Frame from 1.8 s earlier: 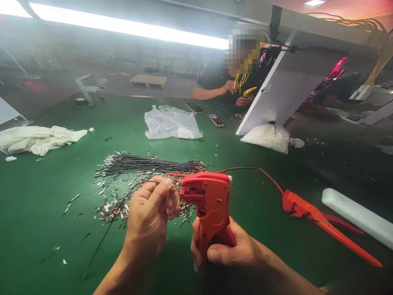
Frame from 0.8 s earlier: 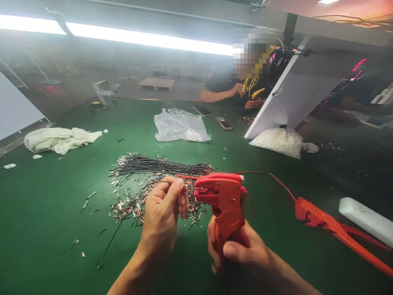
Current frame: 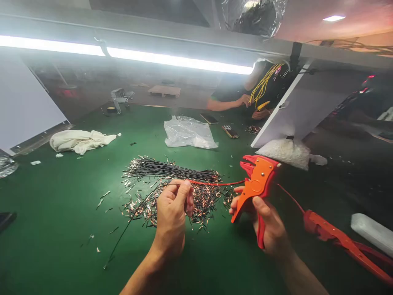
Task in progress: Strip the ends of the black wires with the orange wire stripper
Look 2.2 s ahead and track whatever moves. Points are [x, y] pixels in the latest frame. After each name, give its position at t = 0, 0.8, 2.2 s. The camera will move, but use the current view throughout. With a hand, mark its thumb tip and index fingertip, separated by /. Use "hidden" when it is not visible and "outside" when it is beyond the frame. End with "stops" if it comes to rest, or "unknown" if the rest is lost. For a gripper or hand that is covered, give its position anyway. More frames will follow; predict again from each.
orange wire stripper: [257, 187] [232, 192] [232, 197]
left hand: [194, 182]/[189, 193] [193, 182]/[189, 194] [197, 190]/[197, 203]
right hand: [252, 197]/[237, 194] [235, 204]/[242, 198] [241, 197]/[244, 197]

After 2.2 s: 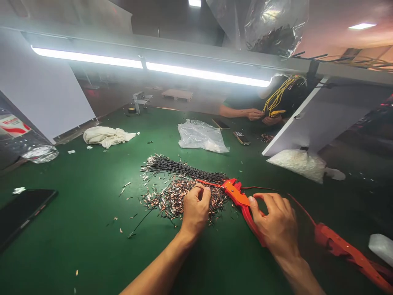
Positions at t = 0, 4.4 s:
single black wire: [163, 201] [177, 201]
left hand: [209, 188]/[208, 200] [225, 201]/[225, 216]
right hand: [250, 199]/[252, 200] [281, 267]/[269, 250]

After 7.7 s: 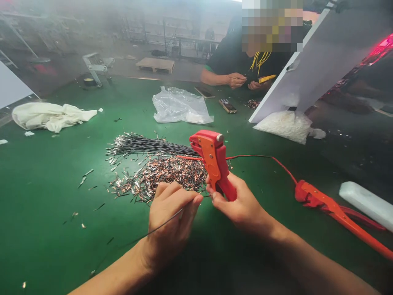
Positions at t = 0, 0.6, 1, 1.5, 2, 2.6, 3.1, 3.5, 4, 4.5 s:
orange wire stripper: [215, 164] [234, 147] [219, 169] [236, 159] [235, 161] [224, 172] [217, 177] [217, 179] [213, 178] [214, 173]
single black wire: [154, 230] [139, 211] [142, 213] [132, 206] [133, 214] [112, 206] [102, 211] [103, 210] [110, 217] [133, 213]
left hand: [195, 197]/[199, 206] [188, 189]/[194, 189] [192, 191]/[198, 187] [198, 210]/[192, 216] [186, 190]/[193, 187] [167, 175]/[173, 169] [172, 185]/[180, 178] [172, 193]/[179, 187] [183, 202]/[188, 193] [217, 223]/[207, 192]
right hand: [208, 196]/[209, 190] [219, 172]/[220, 165] [213, 204]/[204, 192] [225, 196]/[213, 181] [226, 200]/[214, 182] [224, 216]/[206, 199] [216, 219]/[200, 202] [212, 220]/[198, 204] [211, 218]/[197, 205] [212, 218]/[197, 201]

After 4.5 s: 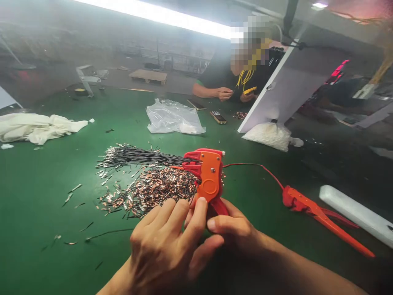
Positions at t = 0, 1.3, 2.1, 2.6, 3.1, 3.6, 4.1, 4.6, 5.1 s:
orange wire stripper: [209, 184] [210, 194] [205, 194] [201, 195] [195, 208] [197, 204] [201, 200] stops
single black wire: [129, 229] [120, 222] [123, 225] [123, 225] [124, 224] [127, 221] [130, 218] [127, 220] [123, 222]
left hand: [214, 234]/[203, 203] [179, 201]/[181, 205] [188, 214]/[192, 226] [189, 217]/[191, 231] [186, 213]/[189, 225] unknown
right hand: [209, 229]/[194, 212] [219, 243]/[196, 220] [211, 239]/[194, 236] [203, 228]/[195, 237] [192, 234]/[201, 232] [199, 232]/[206, 229] [199, 231]/[204, 233] [206, 228]/[204, 243] [207, 220]/[205, 241]

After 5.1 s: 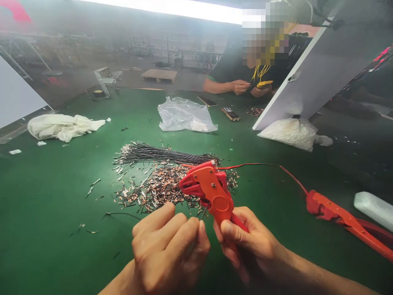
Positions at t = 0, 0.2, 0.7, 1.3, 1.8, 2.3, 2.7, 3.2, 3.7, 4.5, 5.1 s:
orange wire stripper: [217, 202] [225, 192] [241, 178] [256, 180] [248, 180] [244, 180] [242, 181] [240, 182] [241, 180] [225, 208] [227, 213]
single black wire: [138, 218] [138, 217] [152, 211] [142, 205] [156, 216] [174, 198] [174, 195] [171, 194] [152, 184] [126, 182] [131, 186]
left hand: [200, 222]/[203, 236] [197, 216]/[200, 226] [202, 212]/[211, 213] [204, 209]/[207, 209] [204, 208]/[200, 233] [211, 207]/[212, 213] [208, 202]/[204, 214] [207, 204]/[208, 212] [191, 189]/[188, 203] [167, 175]/[172, 181] [175, 180]/[179, 186]
right hand: [221, 222]/[218, 243] [227, 214]/[216, 227] [228, 209]/[224, 201] [246, 221]/[231, 205] [241, 217]/[226, 204] [238, 216]/[223, 204] [235, 218]/[220, 204] [236, 221]/[220, 209] [237, 220]/[220, 204] [228, 262]/[207, 243] [229, 271]/[207, 251]

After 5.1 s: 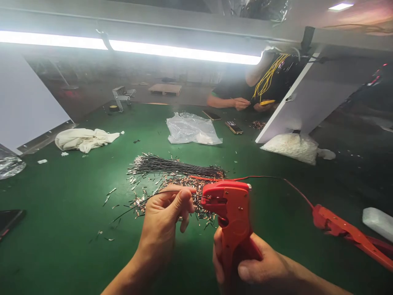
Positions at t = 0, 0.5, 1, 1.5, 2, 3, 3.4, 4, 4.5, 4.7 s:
orange wire stripper: [236, 223] [234, 224] [234, 224] [235, 224] [235, 221] [236, 212] [244, 189] [239, 195] [234, 203] [233, 198]
single black wire: [154, 195] [151, 196] [141, 207] [138, 216] [138, 218] [143, 203] [179, 201] [190, 199] [178, 205] [179, 204]
left hand: [192, 191]/[193, 197] [190, 190]/[190, 195] [193, 195]/[192, 203] [190, 198]/[193, 207] [189, 196]/[193, 207] [187, 188]/[182, 212] [215, 205]/[203, 226] [223, 214]/[219, 228] [218, 227]/[222, 236] [216, 226]/[218, 237]
right hand: [241, 277]/[219, 260] [241, 284]/[219, 260] [238, 278]/[224, 263] [238, 281]/[231, 272] [246, 273]/[236, 268] [240, 248]/[218, 238] [230, 218]/[224, 205] [225, 227]/[222, 220] [222, 235]/[224, 228] [221, 229]/[223, 224]

